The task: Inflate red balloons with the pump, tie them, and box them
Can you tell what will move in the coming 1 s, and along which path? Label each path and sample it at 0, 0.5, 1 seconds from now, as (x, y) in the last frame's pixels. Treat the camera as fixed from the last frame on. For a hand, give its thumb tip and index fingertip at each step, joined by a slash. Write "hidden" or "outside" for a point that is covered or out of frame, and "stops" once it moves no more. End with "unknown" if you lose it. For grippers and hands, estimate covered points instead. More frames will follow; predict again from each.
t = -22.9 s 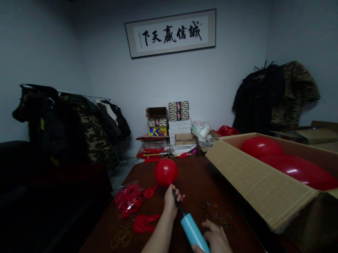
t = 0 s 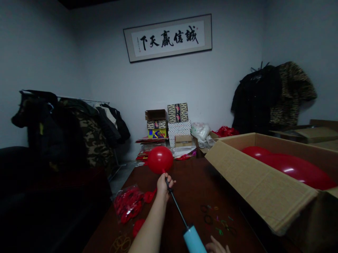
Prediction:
small red balloon: (160, 160) (162, 159) (176, 165)
light blue hand pump: (193, 239) (194, 240) (199, 229)
left hand: (167, 172)/(167, 177) (166, 172)/(167, 177) (181, 182)/(182, 185)

